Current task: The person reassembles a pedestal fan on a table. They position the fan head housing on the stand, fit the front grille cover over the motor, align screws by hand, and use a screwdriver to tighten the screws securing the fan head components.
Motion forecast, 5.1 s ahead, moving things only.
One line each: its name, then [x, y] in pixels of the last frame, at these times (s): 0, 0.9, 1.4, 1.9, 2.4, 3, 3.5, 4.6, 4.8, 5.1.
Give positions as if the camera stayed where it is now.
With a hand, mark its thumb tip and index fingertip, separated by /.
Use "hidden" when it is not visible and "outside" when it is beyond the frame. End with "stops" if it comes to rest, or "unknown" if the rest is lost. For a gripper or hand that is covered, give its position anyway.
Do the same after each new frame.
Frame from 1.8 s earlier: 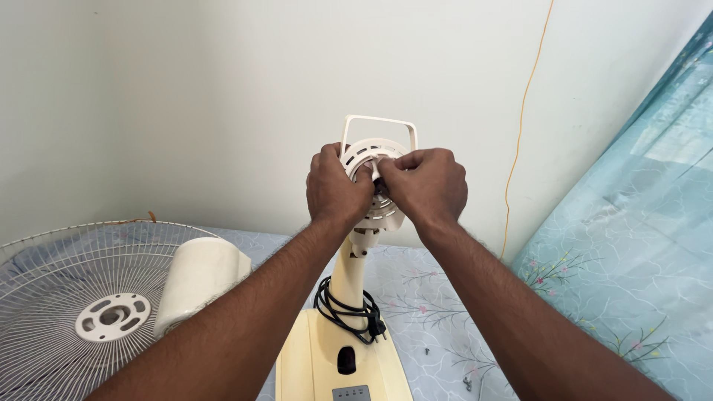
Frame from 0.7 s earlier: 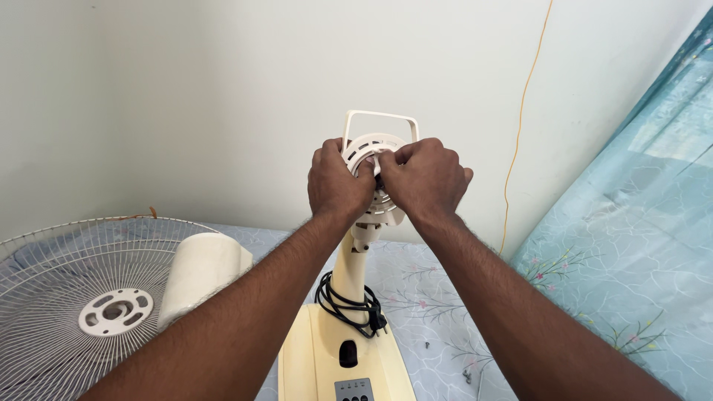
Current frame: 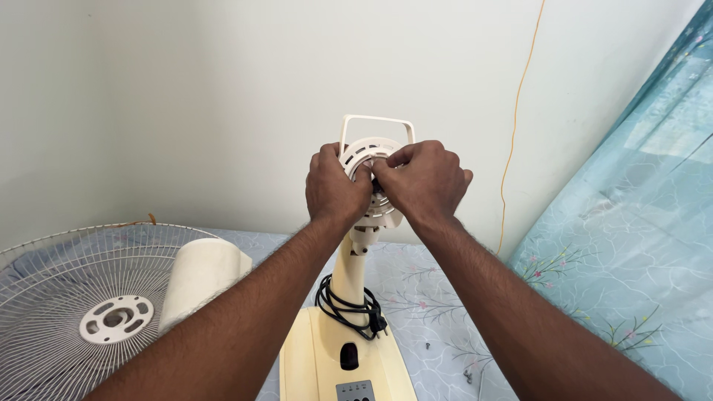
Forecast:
left hand: [366, 168]/[341, 152] [359, 193]/[332, 182] [358, 245]/[330, 234] [367, 272]/[348, 264] [434, 326]/[420, 323] [467, 392]/outside outside [474, 397]/outside [465, 396]/outside [437, 398]/outside
right hand: [382, 168]/[391, 170] [415, 186]/[414, 198] [408, 253]/[408, 257] [424, 284]/[424, 287] [475, 338]/[476, 344] outside outside outside outside [443, 400]/outside

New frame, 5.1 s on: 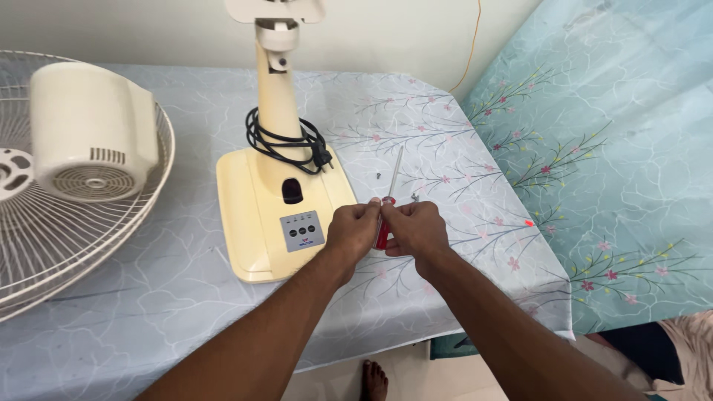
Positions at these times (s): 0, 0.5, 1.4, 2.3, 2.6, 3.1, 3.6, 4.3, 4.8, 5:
red-handled screwdriver: [389, 202] [371, 181] outside outside outside outside outside outside outside outside
left hand: [377, 200]/[384, 222] [367, 161]/[375, 176] outside outside outside outside outside outside outside outside
right hand: [383, 201]/[389, 224] [379, 185]/[380, 198] outside/[444, 10] outside outside outside outside outside outside outside

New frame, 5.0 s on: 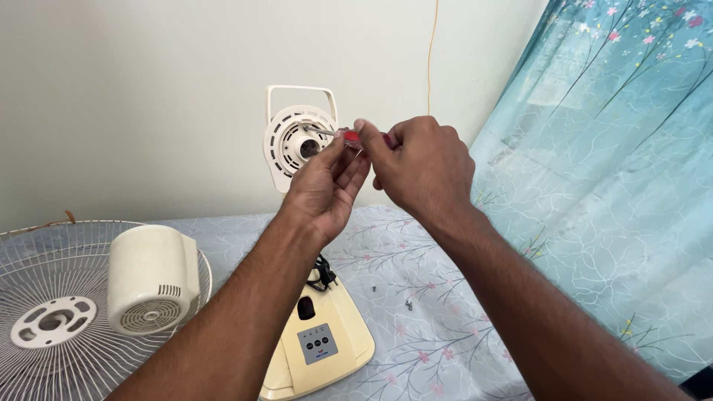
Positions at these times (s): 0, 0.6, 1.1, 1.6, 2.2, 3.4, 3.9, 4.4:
right hand: [363, 129]/[378, 169] [362, 155]/[379, 125] [368, 119]/[368, 177] [365, 146]/[379, 136] [375, 114]/[366, 170] [392, 141]/[371, 164] [364, 136]/[381, 127] [382, 126]/[372, 166]

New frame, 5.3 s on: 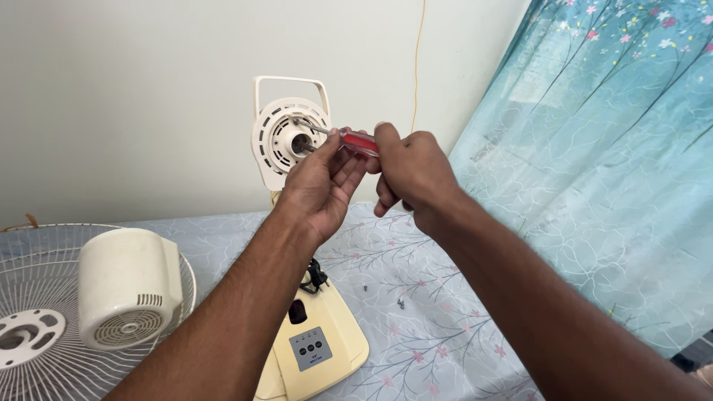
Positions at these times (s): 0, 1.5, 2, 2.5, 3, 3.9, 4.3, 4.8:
left hand: [331, 132]/[350, 136] [326, 121]/[343, 129] [329, 128]/[344, 137] [329, 118]/[342, 133] [336, 126]/[350, 128] [334, 122]/[350, 126] [331, 115]/[350, 130] [334, 110]/[348, 131]
right hand: [382, 131]/[373, 174] [350, 146]/[376, 127] [356, 118]/[368, 170] [358, 136]/[371, 120] [366, 110]/[380, 169] [350, 117]/[370, 103] [357, 113]/[386, 134] [357, 143]/[377, 118]

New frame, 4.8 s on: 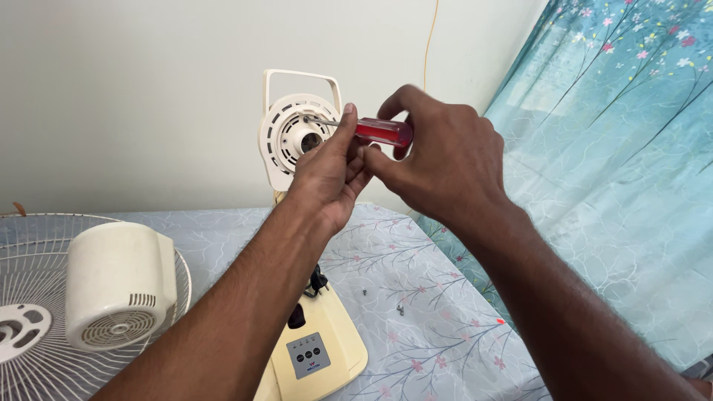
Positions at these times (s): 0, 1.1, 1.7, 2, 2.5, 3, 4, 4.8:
red-handled screwdriver: [361, 128] [361, 126] [358, 130] [359, 132] [357, 132] [358, 129] [359, 133] [383, 146]
left hand: [348, 109]/[361, 132] [351, 121]/[369, 113] [346, 122]/[363, 118] [348, 122]/[364, 120] [353, 126]/[366, 123] [348, 126]/[368, 112] [350, 129]/[368, 116] [371, 142]/[389, 132]
right hand: [373, 147]/[395, 121] [372, 136]/[388, 129] [360, 135]/[387, 162] [361, 136]/[398, 169] [362, 135]/[398, 170] [364, 135]/[401, 170] [368, 137]/[399, 167] [394, 154]/[413, 191]

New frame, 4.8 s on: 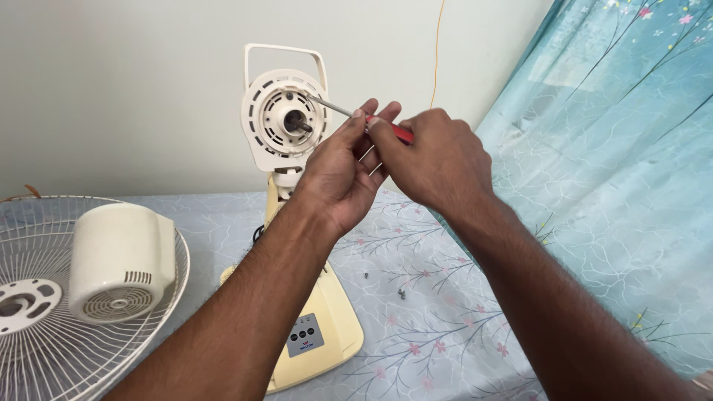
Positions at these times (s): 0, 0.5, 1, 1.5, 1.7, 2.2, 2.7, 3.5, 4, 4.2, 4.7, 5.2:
red-handled screwdriver: [368, 120] [390, 194] [387, 252] [389, 282] [387, 291] [401, 306] [395, 317] [386, 341] [386, 340] [385, 337] stops
left hand: [355, 115]/[376, 105] [388, 189]/[401, 181] [394, 251]/[395, 247] [397, 286]/[391, 275] [402, 303]/[381, 280] [410, 338]/[397, 319] [404, 354]/[391, 329] [395, 369]/[380, 353] [392, 366]/[387, 356] [394, 366]/[385, 349] [395, 364]/[383, 348] [395, 337]/[381, 327]
right hand: [377, 128]/[401, 168] [402, 206]/[404, 237] [401, 275]/[403, 290] [399, 313]/[398, 313] [401, 323]/[400, 323] [405, 336]/[409, 338] [401, 340]/[402, 347] [397, 364]/[398, 363] [393, 359]/[394, 363] [392, 357]/[396, 363] [393, 355]/[401, 363] [401, 344]/[405, 362]

